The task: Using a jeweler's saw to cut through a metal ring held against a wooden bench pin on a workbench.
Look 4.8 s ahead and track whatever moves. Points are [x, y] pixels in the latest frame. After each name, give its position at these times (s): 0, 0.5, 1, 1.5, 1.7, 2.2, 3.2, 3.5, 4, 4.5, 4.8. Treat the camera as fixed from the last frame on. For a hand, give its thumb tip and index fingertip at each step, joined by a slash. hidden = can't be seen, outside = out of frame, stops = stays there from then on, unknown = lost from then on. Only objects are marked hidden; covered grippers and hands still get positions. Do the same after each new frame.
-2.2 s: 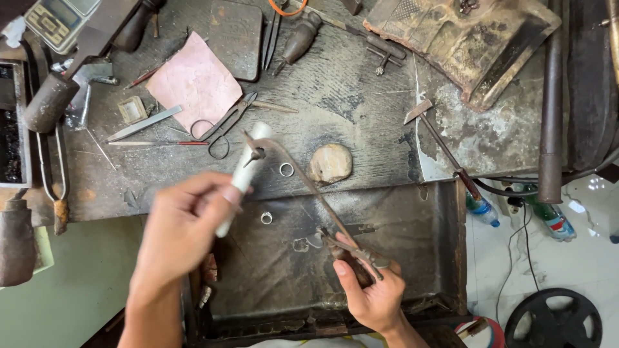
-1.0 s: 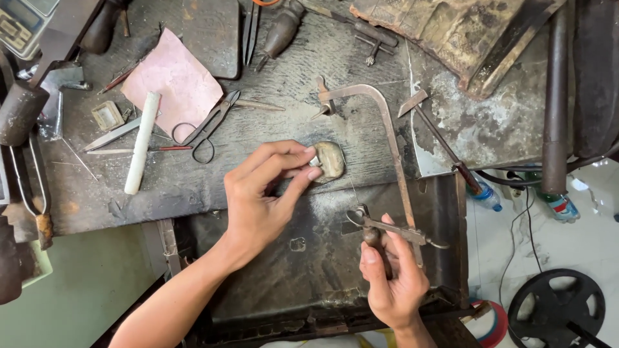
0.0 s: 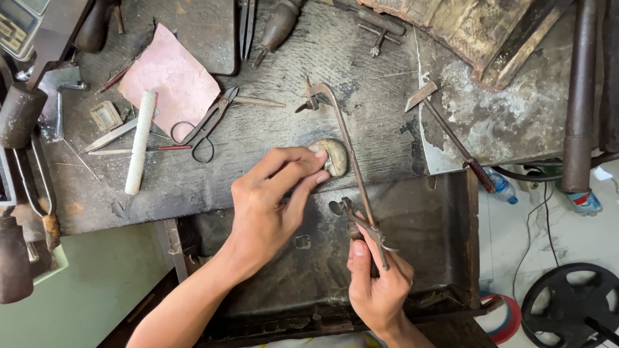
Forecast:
jeweler's saw: [359, 178] [358, 178] [358, 179] [365, 207] [359, 183] [368, 205] [369, 200] [372, 207] [370, 207] [367, 188] [369, 189]
right hand: [360, 245]/[359, 223] [359, 244]/[357, 226] [358, 246]/[357, 227] [368, 273]/[366, 253] [360, 252]/[359, 232] [374, 275]/[371, 252] [371, 268]/[369, 246] [373, 271]/[372, 251] [369, 271]/[368, 251] [370, 254]/[366, 231] [371, 258]/[369, 236]

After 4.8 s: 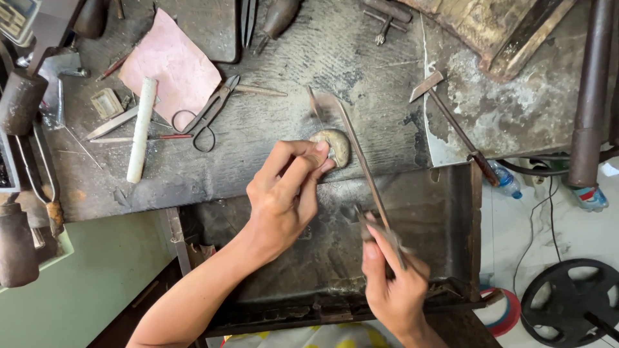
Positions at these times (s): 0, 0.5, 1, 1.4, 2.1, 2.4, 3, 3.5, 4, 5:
jeweler's saw: [370, 181] [369, 185] [369, 178] [365, 174] [369, 186] [363, 183] [368, 178] [345, 185] [333, 175] [339, 187]
silver metal ring: [330, 155] [329, 155] [329, 154] [328, 156] [318, 151] [319, 152] [329, 157] [303, 159] stops
left hand: [322, 158]/[322, 163] [323, 158]/[322, 159] [323, 156]/[322, 156] [322, 158]/[322, 161] [309, 155]/[313, 149] [313, 158]/[316, 140] [323, 160]/[325, 155] [299, 163]/[298, 164] [290, 165]/[298, 159] [295, 166]/[298, 165]
right hand: [370, 250]/[369, 228] [369, 250]/[366, 229] [366, 244]/[365, 223] [361, 240]/[360, 218] [369, 250]/[369, 231] [364, 250]/[365, 229] [370, 246]/[368, 224] [353, 250]/[350, 231] [338, 241]/[337, 223] [341, 252]/[340, 232]

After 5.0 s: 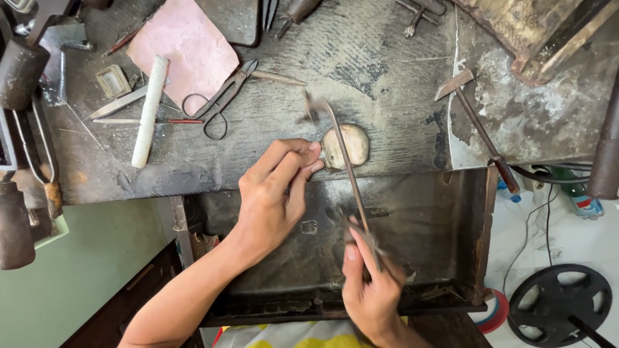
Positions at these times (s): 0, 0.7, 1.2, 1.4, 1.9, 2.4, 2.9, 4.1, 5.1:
right hand: [352, 251]/[352, 229] [350, 238]/[349, 216] [356, 245]/[354, 224] [355, 244]/[355, 225] [354, 248]/[352, 227] [357, 250]/[354, 227] [351, 245]/[351, 224] [349, 232]/[349, 209] [352, 238]/[353, 217]

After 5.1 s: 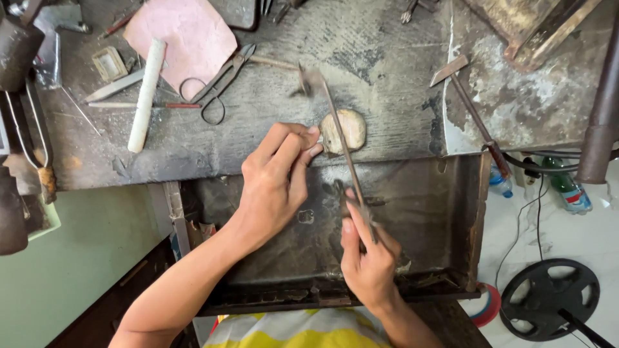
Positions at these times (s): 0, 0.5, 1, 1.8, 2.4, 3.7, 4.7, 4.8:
jeweler's saw: [349, 162] [372, 178] [374, 153] [380, 170] [378, 166] [383, 173] stops
silver metal ring: [319, 139] [319, 139] [350, 137] stops
left hand: [312, 144]/[312, 150] [311, 141]/[315, 141] [351, 144]/[346, 133] [337, 137]/[343, 132] [340, 138]/[344, 131] [342, 136]/[345, 134] stops
right hand: [348, 225]/[348, 203] [364, 244]/[367, 224] [368, 225]/[371, 208] [372, 236]/[373, 219] [379, 237]/[380, 218] [378, 244]/[379, 225] stops

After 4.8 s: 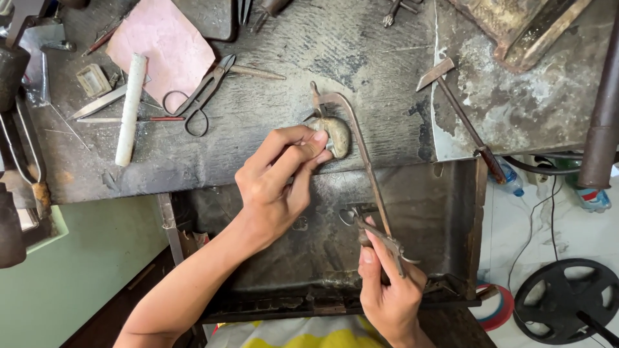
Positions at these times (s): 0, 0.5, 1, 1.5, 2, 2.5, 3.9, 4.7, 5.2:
jeweler's saw: [373, 182] [373, 167] [373, 175] [370, 158] [389, 176] [369, 161] [371, 160] [375, 178] [372, 186]
right hand: [368, 253]/[369, 234] [370, 242]/[368, 221] [371, 248]/[371, 227] [367, 234]/[364, 215] [377, 249]/[376, 233] [367, 234]/[367, 217] [364, 235]/[363, 212] [367, 243]/[369, 222] [366, 247]/[367, 226]

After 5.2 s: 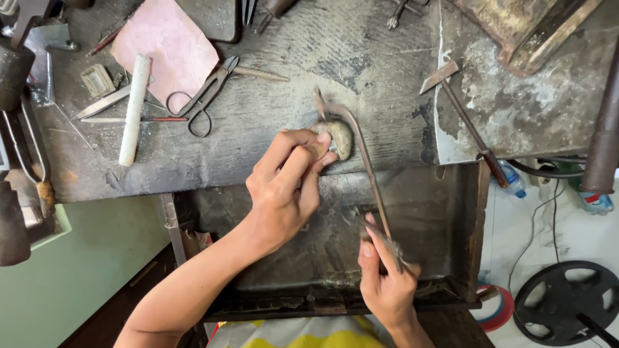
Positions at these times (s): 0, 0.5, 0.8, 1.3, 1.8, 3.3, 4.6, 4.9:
jeweler's saw: [374, 189] [373, 166] [371, 163] [380, 183] [372, 166] [373, 172] stops
right hand: [368, 249]/[368, 228] [364, 238]/[363, 218] [365, 237]/[366, 215] [376, 253]/[374, 234] [365, 241]/[366, 219] stops

